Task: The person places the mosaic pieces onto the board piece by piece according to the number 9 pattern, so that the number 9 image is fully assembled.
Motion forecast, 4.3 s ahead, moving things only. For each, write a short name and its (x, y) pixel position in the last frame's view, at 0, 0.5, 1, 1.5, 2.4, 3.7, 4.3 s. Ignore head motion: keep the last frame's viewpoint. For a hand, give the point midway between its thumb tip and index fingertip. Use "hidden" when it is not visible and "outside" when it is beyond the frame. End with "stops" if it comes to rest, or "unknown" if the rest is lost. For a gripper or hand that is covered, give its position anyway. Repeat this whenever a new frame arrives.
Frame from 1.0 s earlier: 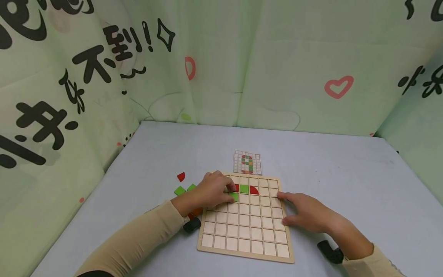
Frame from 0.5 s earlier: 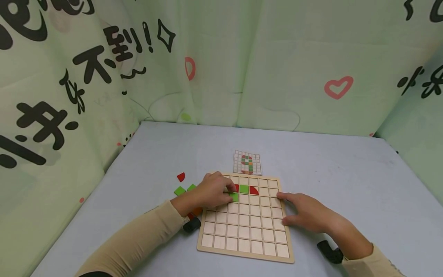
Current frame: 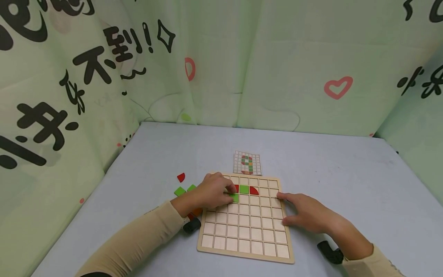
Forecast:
left hand: (240, 196) (242, 197) (242, 191) (232, 181) (209, 176) (193, 174) (192, 176)

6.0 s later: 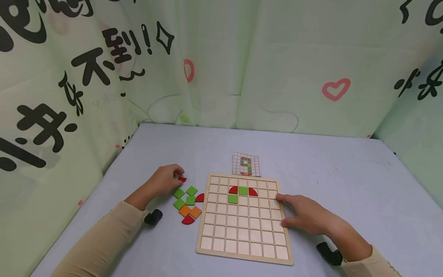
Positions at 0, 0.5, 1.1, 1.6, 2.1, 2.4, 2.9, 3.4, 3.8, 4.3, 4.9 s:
red quarter-circle mosaic tile: (182, 179) (183, 179) (183, 179) (183, 178) (183, 178) (187, 177) (196, 181) (202, 183) (206, 186) (212, 189) (219, 192)
left hand: (190, 178) (191, 178) (192, 179) (193, 178) (194, 178) (197, 178) (206, 181) (212, 183) (217, 185) (223, 188) (230, 192)

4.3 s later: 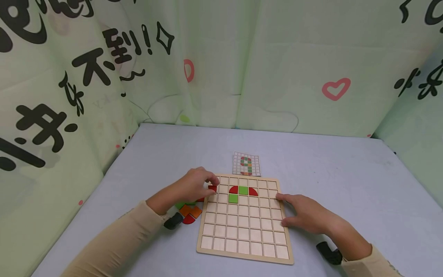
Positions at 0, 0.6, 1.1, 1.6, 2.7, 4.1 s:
red quarter-circle mosaic tile: (213, 189) (219, 192) (223, 194) (228, 197) (231, 200) (234, 206)
left hand: (223, 188) (230, 192) (234, 195) (239, 197) (240, 201) (242, 206)

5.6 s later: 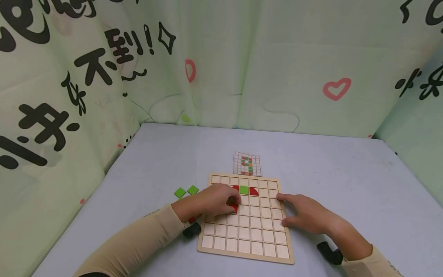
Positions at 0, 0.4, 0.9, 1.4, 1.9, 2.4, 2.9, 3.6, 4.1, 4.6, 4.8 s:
left hand: (243, 207) (242, 207) (241, 207) (240, 205) (240, 205) (242, 198) (234, 190) (215, 185) (204, 186) stops

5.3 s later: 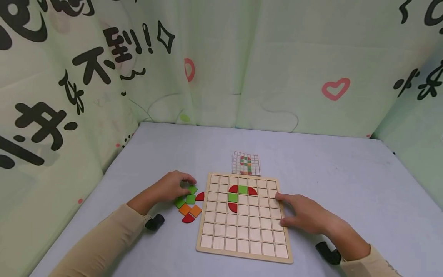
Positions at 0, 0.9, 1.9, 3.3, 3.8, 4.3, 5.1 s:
green square mosaic tile: (192, 189) (192, 188) (207, 188) (232, 197) (235, 198) (239, 199) (242, 201)
left hand: (200, 187) (198, 187) (213, 187) (237, 194) (241, 196) (245, 198) (248, 199)

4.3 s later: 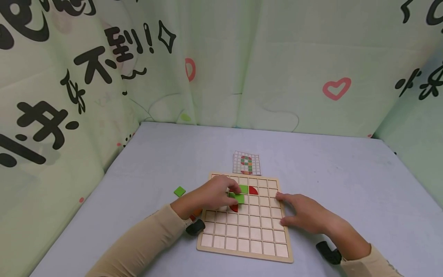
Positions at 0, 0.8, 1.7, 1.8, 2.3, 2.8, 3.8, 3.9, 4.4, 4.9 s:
green square mosaic tile: (239, 199) (243, 200) (244, 204) (244, 205) stops
left hand: (245, 197) (249, 199) (250, 203) (249, 204) (249, 206) (250, 207) (250, 207) (250, 207) (251, 202) (244, 193)

